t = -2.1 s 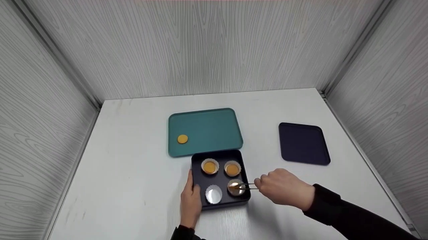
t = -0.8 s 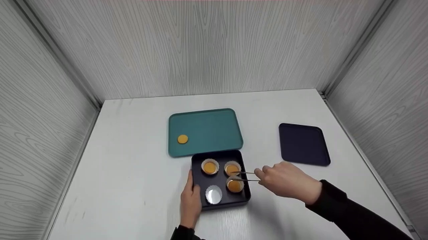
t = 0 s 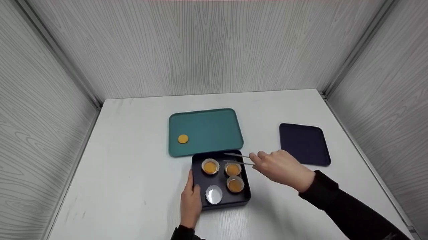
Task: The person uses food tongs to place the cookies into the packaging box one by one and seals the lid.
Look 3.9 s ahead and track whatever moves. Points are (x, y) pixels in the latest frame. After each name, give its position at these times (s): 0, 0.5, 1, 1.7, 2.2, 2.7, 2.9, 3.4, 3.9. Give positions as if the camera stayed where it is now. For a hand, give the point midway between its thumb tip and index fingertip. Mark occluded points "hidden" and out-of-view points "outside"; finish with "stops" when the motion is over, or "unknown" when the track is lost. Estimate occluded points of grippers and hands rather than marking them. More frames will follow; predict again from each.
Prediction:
metal food tongs: (243, 160) (237, 152) (229, 147) (218, 144) (210, 143) (204, 142) (202, 142) (199, 141) (195, 141)
right hand: (252, 159) (245, 151) (235, 146) (224, 140) (215, 138) (209, 138) (207, 139) (206, 140) (201, 141)

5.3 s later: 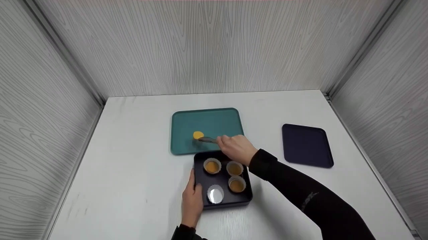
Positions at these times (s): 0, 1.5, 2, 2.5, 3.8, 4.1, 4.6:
metal food tongs: (213, 141) (233, 154) (238, 159) (238, 169) (238, 192) stops
round yellow cookie: (199, 135) (213, 145) (215, 151) (215, 162) (215, 189) stops
right hand: (219, 138) (243, 150) (247, 156) (248, 165) (246, 185) stops

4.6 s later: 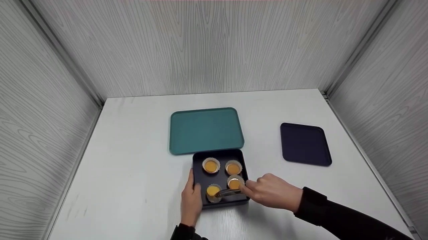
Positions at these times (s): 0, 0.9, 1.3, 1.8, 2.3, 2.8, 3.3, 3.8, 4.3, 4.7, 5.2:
metal food tongs: (235, 191) (234, 190) (234, 190) (237, 186) (244, 166) (253, 153) (258, 145) (264, 138) (268, 136) (267, 138) (265, 143)
right hand: (244, 185) (242, 184) (242, 184) (245, 180) (254, 167) (261, 155) (265, 149) (267, 142) (270, 140) (269, 142) (266, 146)

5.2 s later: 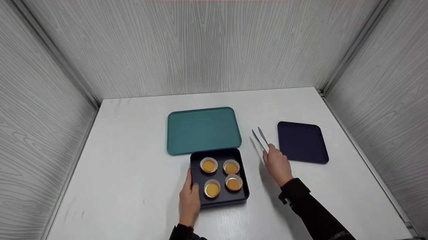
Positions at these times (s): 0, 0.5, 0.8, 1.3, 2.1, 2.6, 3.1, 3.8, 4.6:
metal food tongs: (263, 142) (261, 145) (260, 146) (261, 147) (260, 149) stops
right hand: (264, 145) (263, 148) (262, 148) (261, 151) (260, 155) (260, 154) (291, 148) (302, 157) (302, 146)

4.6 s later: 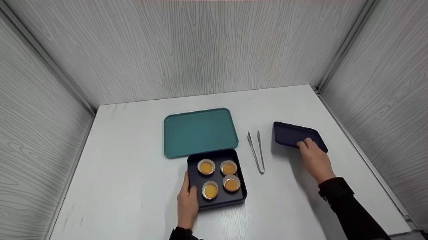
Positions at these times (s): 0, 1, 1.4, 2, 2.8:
dark navy square box lid: (300, 137) (297, 135) (291, 137) (280, 143) hidden
right hand: (299, 143) (298, 134) (294, 131) (282, 133) unknown

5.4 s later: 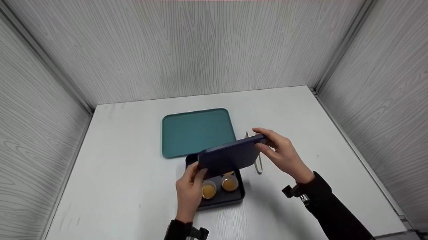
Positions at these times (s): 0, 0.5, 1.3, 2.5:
dark navy square box lid: (230, 156) (225, 154) (219, 162) (213, 173)
left hand: (203, 163) (198, 161) (190, 158) (185, 168)
right hand: (252, 135) (249, 145) (242, 149) (231, 155)

